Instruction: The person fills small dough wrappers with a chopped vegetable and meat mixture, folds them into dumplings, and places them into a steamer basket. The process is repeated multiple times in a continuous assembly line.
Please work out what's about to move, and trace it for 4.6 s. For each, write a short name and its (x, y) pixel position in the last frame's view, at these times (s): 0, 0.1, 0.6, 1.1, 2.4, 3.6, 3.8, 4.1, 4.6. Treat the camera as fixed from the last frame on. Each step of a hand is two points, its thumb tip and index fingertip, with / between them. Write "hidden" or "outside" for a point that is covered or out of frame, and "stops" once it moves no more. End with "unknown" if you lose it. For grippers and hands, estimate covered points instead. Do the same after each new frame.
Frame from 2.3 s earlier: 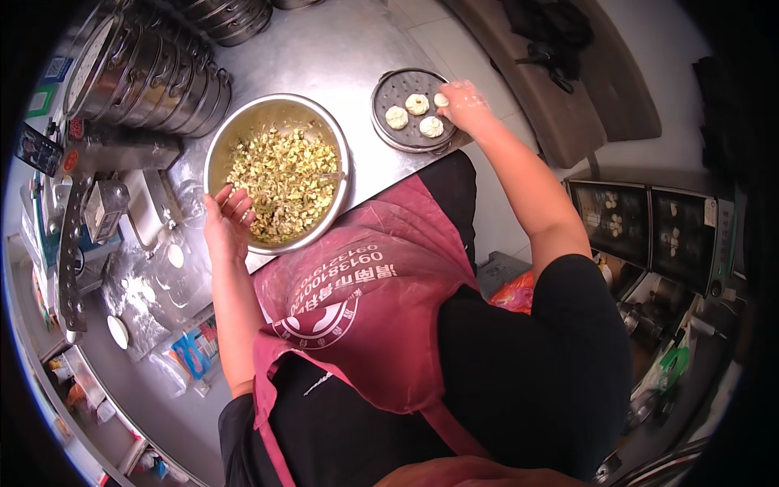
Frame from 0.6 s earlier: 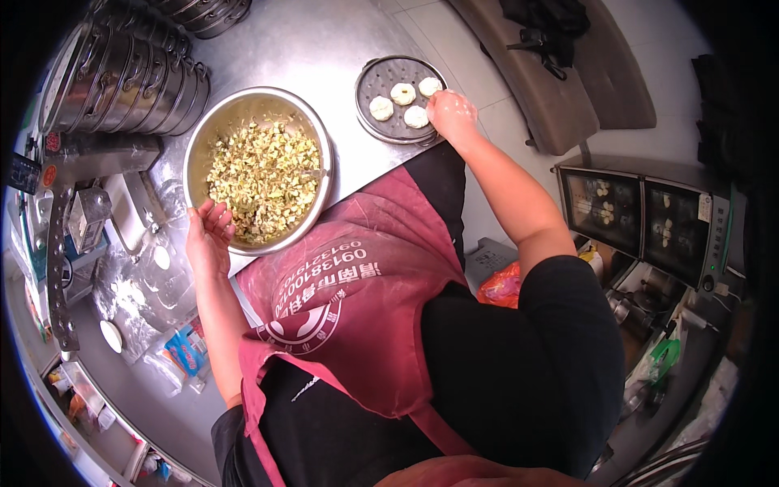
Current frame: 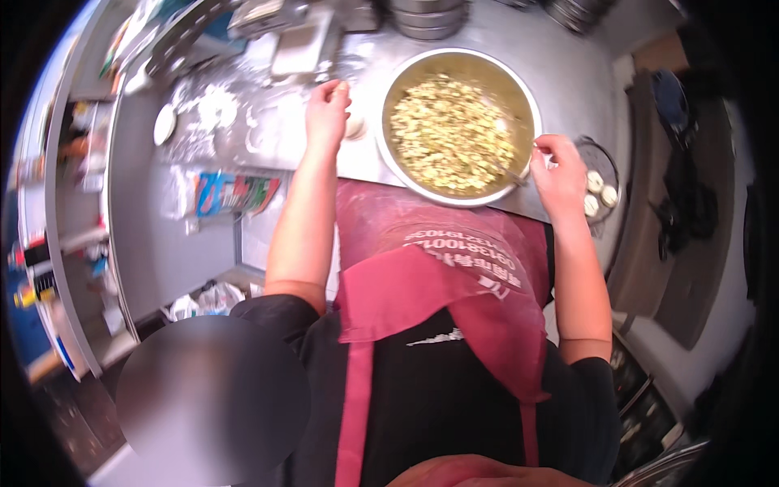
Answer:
metal spoon: (511, 175) (506, 163) (504, 172) (506, 171) (489, 150) (469, 106) (448, 132) (503, 139) (490, 129)
dough wrapper folded into a dumpling: (353, 125) (353, 125) (355, 127) (356, 128) (391, 112) (446, 117) (448, 116) (425, 107) (426, 108)
left hand: (342, 86)/(336, 87) (326, 102)/(315, 100) (354, 133)/(345, 125) (356, 128)/(346, 127) (365, 97)/(396, 90) (418, 84)/(446, 87) (417, 90)/(447, 95) (380, 77)/(421, 79) (391, 85)/(424, 86)
right hand: (540, 156)/(539, 151) (522, 153)/(518, 147) (515, 180)/(527, 177) (521, 174)/(521, 173) (497, 152)/(496, 157) (479, 139)/(478, 121) (463, 156)/(456, 149) (511, 134)/(509, 133) (501, 137)/(495, 127)

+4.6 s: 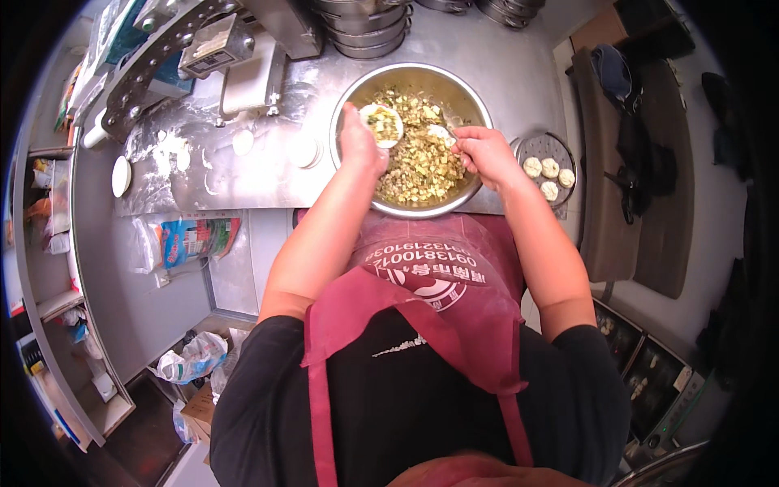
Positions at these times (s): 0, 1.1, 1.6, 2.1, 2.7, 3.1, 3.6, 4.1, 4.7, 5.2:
metal spoon: (447, 136) (436, 124) hidden hidden hidden hidden hidden hidden hidden hidden
dough wrapper folded into a dumpling: (382, 125) (395, 134) (409, 140) (407, 141) (401, 132) (402, 138) (406, 144) (404, 149) (400, 149) (394, 154)
left hand: (345, 107)/(378, 104) (401, 137)/(400, 113) (412, 143)/(414, 121) (410, 147)/(415, 125) (394, 133)/(412, 112) (395, 133)/(406, 118) (404, 140)/(414, 128) (412, 151)/(421, 136) (401, 142)/(409, 131) (395, 136)/(411, 133)
right hand: (457, 143)/(450, 134) (441, 140)/(445, 144) (429, 138)/(430, 139) (424, 140)/(426, 130) (419, 127)/(420, 125) (419, 135)/(420, 130) (422, 145)/(428, 141) (419, 147)/(423, 137) (409, 150)/(413, 145) (405, 147)/(409, 137)

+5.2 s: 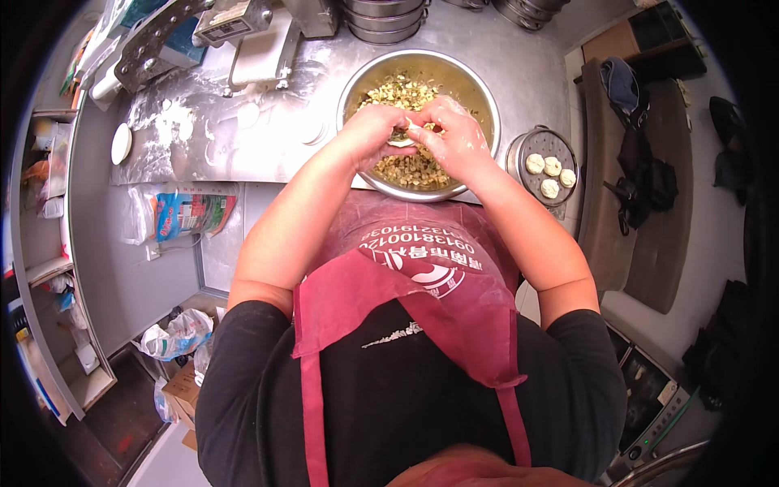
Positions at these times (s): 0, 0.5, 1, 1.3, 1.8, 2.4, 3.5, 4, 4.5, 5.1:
dough wrapper folded into a dumpling: (402, 134) (399, 110) (404, 114) (403, 110) (398, 115) (394, 111) (393, 110) (396, 106) (389, 102) (428, 93)
left hand: (404, 117)/(419, 116) (391, 99)/(403, 90) (401, 110)/(411, 92) (397, 87)/(412, 81) (378, 72)/(411, 105) (388, 64)/(402, 104) (391, 61)/(405, 106) (393, 60)/(404, 102) (368, 57)/(421, 92) (387, 67)/(441, 78)
right hand: (413, 128)/(418, 119) (413, 114)/(414, 110) (416, 113)/(417, 102) (414, 107)/(416, 101) (412, 116)/(413, 106) (406, 114)/(410, 110) (409, 112)/(414, 109) (412, 108)/(419, 109) (447, 104)/(452, 86) (461, 120)/(469, 115)

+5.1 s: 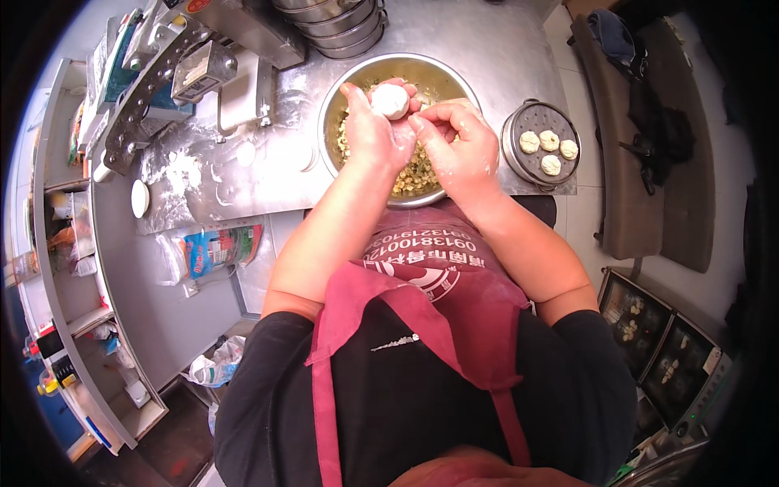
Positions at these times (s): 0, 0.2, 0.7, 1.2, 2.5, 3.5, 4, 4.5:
dough wrapper folded into a dumpling: (389, 101) (390, 92) (388, 93) (396, 93) (391, 113) (554, 119) stops
left hand: (343, 87)/(397, 83) (334, 81)/(391, 73) (322, 83)/(388, 71) (339, 82)/(399, 74) (339, 85)/(403, 93) (387, 101)/(411, 112) (303, 139)/(321, 139) (309, 151)/(299, 150)
right hand: (418, 123)/(425, 116) (410, 111)/(420, 102) (411, 110)/(415, 101) (411, 104)/(416, 101) (429, 130)/(435, 98) (549, 123)/(554, 109) (546, 124)/(551, 109) (475, 151)/(480, 134)

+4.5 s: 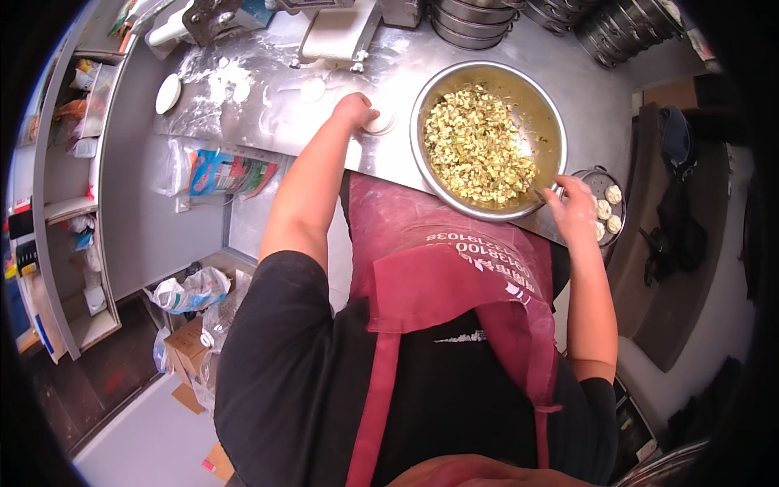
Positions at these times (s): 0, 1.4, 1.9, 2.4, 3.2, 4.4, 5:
metal spoon: (536, 195) (503, 162) (495, 134) (512, 137) (512, 123) hidden hidden
dough wrapper folded into a dumpling: (379, 119) (453, 119) (495, 125) (481, 127) (490, 118) (496, 141) (497, 135)
left hand: (379, 116)/(367, 109) (438, 102)/(449, 99) (486, 94)/(508, 97) (460, 95)/(485, 95) (502, 127)/(503, 102) (500, 147)/(512, 122) (504, 138)/(508, 114)
right hand: (548, 191)/(557, 179) (517, 169)/(510, 164) (497, 182)/(502, 152) (516, 178)/(517, 157) (523, 130)/(520, 133) (514, 140)/(516, 135) (517, 141)/(514, 132)

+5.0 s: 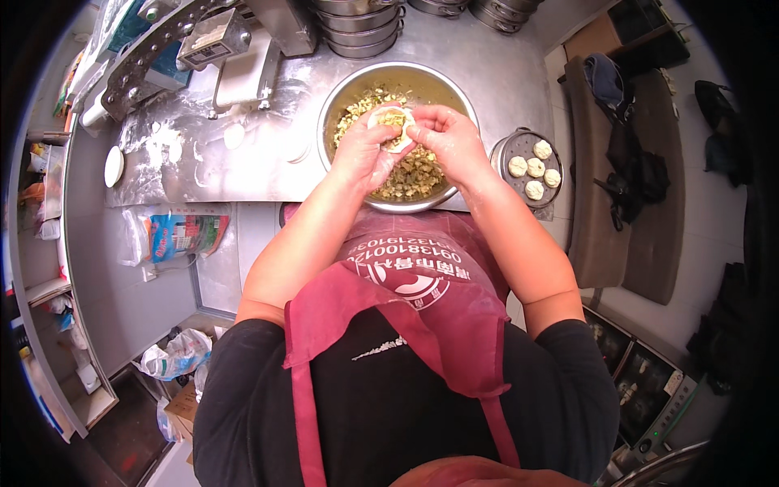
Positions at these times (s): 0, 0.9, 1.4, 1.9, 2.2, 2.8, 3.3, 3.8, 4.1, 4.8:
left hand: (397, 129)/(399, 105) (384, 123)/(401, 116) (398, 125)/(415, 120) (388, 102)/(397, 93) (390, 119)/(395, 101) (385, 111)/(403, 107) (362, 90)/(397, 115) (371, 85)/(396, 123) (376, 84)/(393, 126) (378, 78)/(398, 118)

